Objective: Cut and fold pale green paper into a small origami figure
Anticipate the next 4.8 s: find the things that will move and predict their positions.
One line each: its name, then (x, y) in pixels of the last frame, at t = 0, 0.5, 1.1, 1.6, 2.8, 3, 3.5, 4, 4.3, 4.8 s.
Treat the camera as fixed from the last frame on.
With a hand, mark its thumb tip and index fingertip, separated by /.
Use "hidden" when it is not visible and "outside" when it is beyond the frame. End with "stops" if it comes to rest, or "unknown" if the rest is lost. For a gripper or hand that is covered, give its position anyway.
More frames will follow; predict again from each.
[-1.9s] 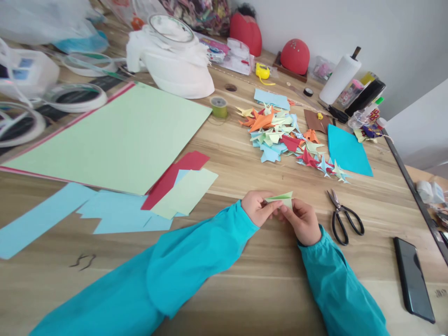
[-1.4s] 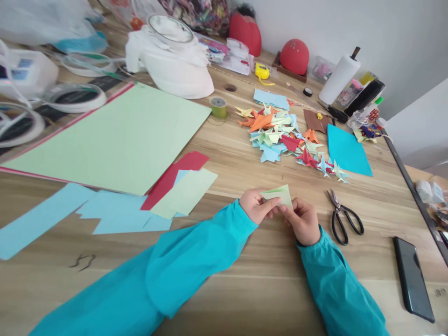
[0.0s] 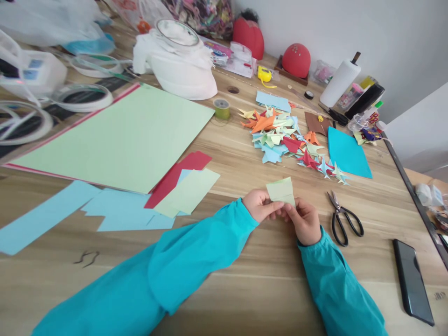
small folded pale green paper: (281, 192) (281, 196) (282, 188) (288, 195) (274, 180) (277, 182) (275, 199) (278, 197) stops
left hand: (289, 205)/(282, 210) (288, 207)/(282, 207) (286, 199)/(277, 206) (291, 209)/(283, 211) (279, 191)/(269, 197) (284, 192)/(273, 197) (283, 211)/(287, 217) (280, 210)/(278, 214) (282, 211)/(279, 210) (279, 212)/(280, 210)
right hand: (287, 205)/(285, 213) (283, 208)/(282, 213) (286, 206)/(287, 214) (283, 210)/(282, 214) (298, 208)/(302, 214) (295, 204)/(293, 205) (286, 207)/(289, 214) (288, 205)/(291, 213) (291, 203)/(295, 212) (292, 203)/(295, 213)

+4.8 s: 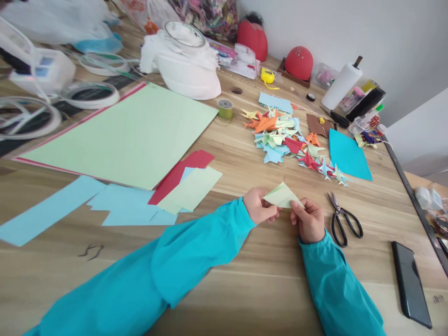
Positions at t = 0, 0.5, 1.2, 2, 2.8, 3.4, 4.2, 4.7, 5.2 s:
small folded pale green paper: (282, 196) (289, 191) (287, 189) (285, 186) (283, 183) (288, 184) (291, 193) stops
left hand: (279, 211)/(281, 209) (284, 199)/(278, 203) (286, 197)/(279, 204) (284, 194)/(277, 200) (279, 186)/(275, 194) (280, 185)/(278, 194) (282, 186)/(280, 201) (284, 192)/(277, 201) (284, 192)/(277, 201)
right hand: (292, 203)/(295, 213) (287, 207)/(289, 215) (286, 209)/(287, 213) (287, 209)/(288, 214) (286, 209)/(288, 213) (282, 211)/(285, 214) (287, 205)/(281, 210) stops

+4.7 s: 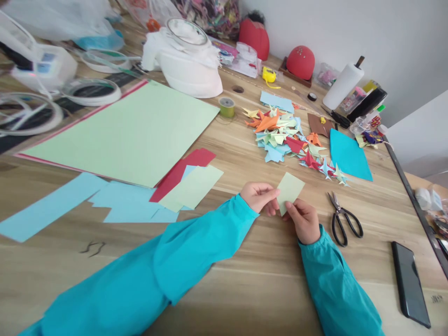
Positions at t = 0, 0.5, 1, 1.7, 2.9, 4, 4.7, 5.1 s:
left hand: (285, 191)/(278, 200) (286, 191)/(278, 200) (288, 194)/(278, 206) (283, 191)/(284, 184) (290, 203)/(286, 201) (286, 203)/(287, 195) (286, 204)/(289, 198) (286, 204)/(289, 199)
right hand: (286, 204)/(283, 213) (286, 204)/(285, 211) (285, 206)/(285, 211) (282, 211)/(283, 200) (288, 204)/(294, 194) (290, 201)/(289, 206) (291, 201)/(289, 197) (291, 200)/(289, 203)

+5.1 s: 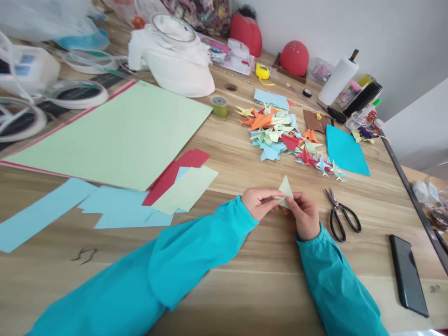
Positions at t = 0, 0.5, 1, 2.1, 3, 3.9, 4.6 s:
left hand: (282, 202)/(286, 197) (282, 202)/(286, 198) (282, 210)/(286, 187) (285, 203)/(275, 216) (284, 199)/(279, 212) (285, 209)/(276, 217) (283, 207)/(277, 213)
right hand: (287, 198)/(286, 201) (288, 198)/(285, 199) (290, 197)/(288, 201) (287, 201)/(287, 203) (287, 199)/(285, 205) (286, 201)/(286, 207) (282, 205)/(295, 214)

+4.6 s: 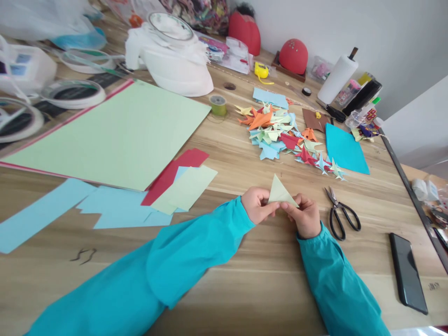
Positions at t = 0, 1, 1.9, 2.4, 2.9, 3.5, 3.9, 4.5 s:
left hand: (283, 206)/(277, 211) (283, 211)/(280, 217) (286, 208)/(289, 204) (285, 198)/(279, 194) (281, 209)/(277, 214) (278, 211)/(277, 214) (278, 210)/(278, 213) (280, 204)/(276, 209)
right hand: (281, 204)/(294, 213) (279, 208)/(290, 215) (279, 209)/(291, 214) (290, 201)/(300, 210) (280, 204)/(286, 211) (284, 204)/(293, 213) (288, 203)/(297, 212) (284, 205)/(289, 211)

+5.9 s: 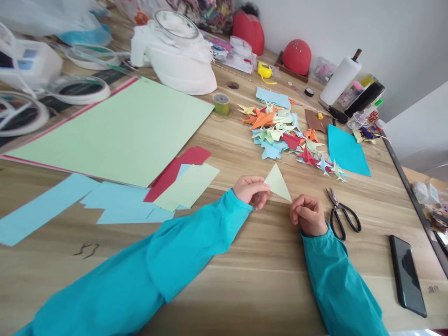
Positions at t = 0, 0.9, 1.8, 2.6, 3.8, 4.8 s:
small folded pale green paper: (277, 183) (278, 189) (290, 191) (290, 194) (286, 194) (282, 191)
left hand: (274, 189)/(266, 194) (275, 192)/(267, 198) (284, 199)/(277, 202) (277, 208)/(279, 215) (287, 202)/(275, 210) (285, 205)/(278, 206)
right hand: (293, 208)/(293, 210) (290, 207)/(292, 213) (287, 203)/(287, 211) (290, 205)/(291, 214) (281, 207)/(281, 211) (282, 207)/(285, 214)

